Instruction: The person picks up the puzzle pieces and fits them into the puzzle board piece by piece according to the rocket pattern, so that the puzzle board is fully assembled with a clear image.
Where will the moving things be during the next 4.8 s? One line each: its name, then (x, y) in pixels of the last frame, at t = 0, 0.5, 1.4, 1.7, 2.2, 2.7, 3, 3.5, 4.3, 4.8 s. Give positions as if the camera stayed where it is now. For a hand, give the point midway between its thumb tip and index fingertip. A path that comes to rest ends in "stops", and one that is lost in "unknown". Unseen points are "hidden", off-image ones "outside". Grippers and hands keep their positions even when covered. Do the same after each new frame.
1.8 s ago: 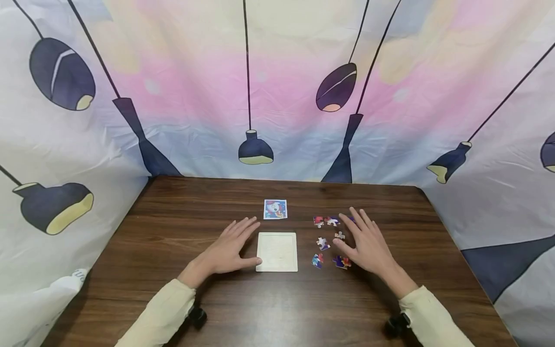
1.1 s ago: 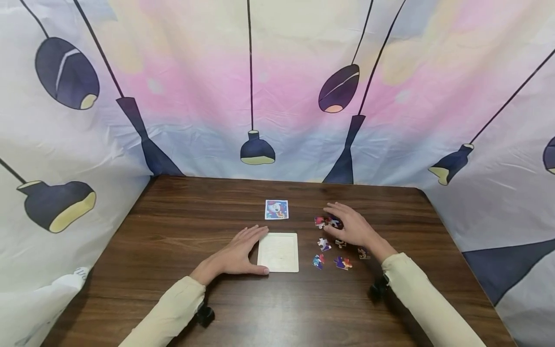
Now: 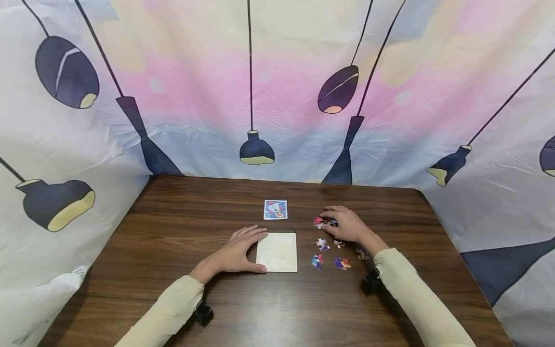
red and white corner puzzle piece: (318, 222) (318, 222) (313, 217) (305, 220) (294, 229) (281, 236) (274, 238) (270, 240) stops
right hand: (315, 222) (314, 224) (309, 218) (301, 222) (290, 232) (277, 239) (270, 241) (264, 243) (261, 242) (266, 239)

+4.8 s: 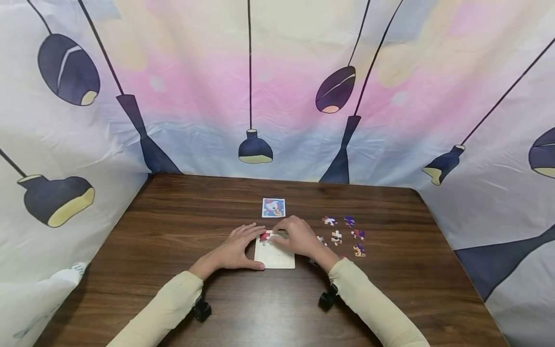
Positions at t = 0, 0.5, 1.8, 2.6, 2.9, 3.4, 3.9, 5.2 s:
white, red and navy edge puzzle piece: (330, 221) (330, 221) (329, 220) (329, 220) (329, 219) (328, 215) (312, 221) (276, 234)
right hand: (265, 236) (290, 226) (327, 219) (325, 221) (326, 221) (325, 217) (309, 222) (271, 236)

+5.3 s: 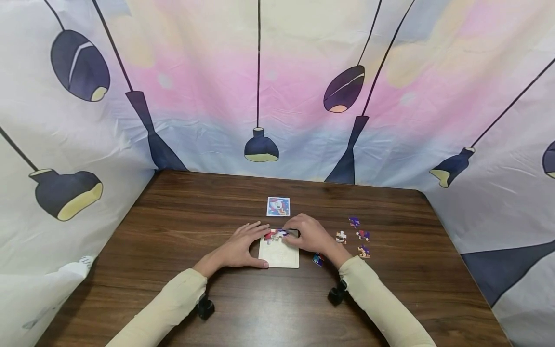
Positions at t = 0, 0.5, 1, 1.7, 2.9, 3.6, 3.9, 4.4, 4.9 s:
right hand: (275, 235) (275, 237) (272, 237) (270, 238) (300, 223) (345, 215) (352, 215) stops

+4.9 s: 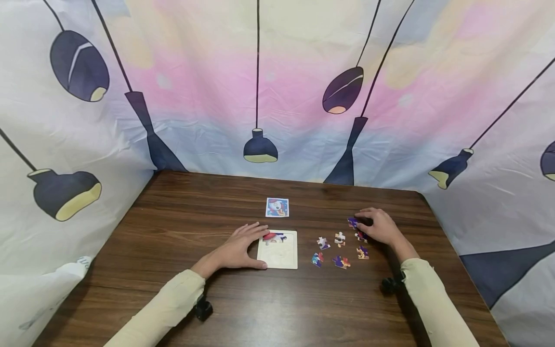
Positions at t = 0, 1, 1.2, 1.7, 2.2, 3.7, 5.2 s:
dark purple corner puzzle piece: (353, 222) (352, 220) (353, 220) (343, 217) (322, 223) (289, 236) (287, 237)
right hand: (351, 220) (349, 221) (350, 220) (340, 218) (319, 224) (285, 239) (279, 240)

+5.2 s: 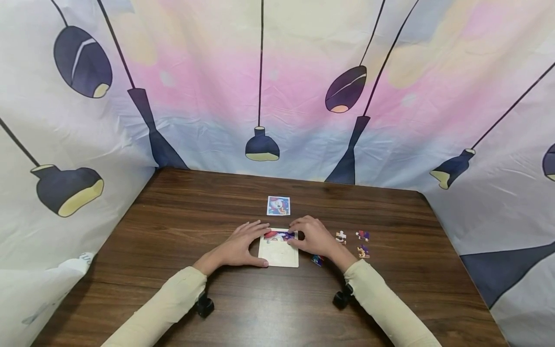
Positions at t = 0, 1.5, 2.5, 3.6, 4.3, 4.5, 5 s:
red and purple puzzle piece with white tab: (362, 235) hidden (364, 235) (364, 235) (349, 229) (340, 231) (316, 236)
right hand: (280, 239) (336, 222) (364, 235) (362, 237) (346, 233) (337, 235) (312, 239)

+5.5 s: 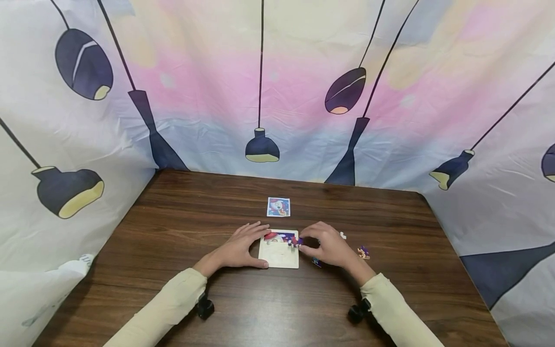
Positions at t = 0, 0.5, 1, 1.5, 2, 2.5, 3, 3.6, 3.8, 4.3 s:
right hand: (292, 244) (285, 248) (284, 250) (283, 249) (283, 250) (281, 247) (280, 246) (304, 238) (318, 237) (349, 241)

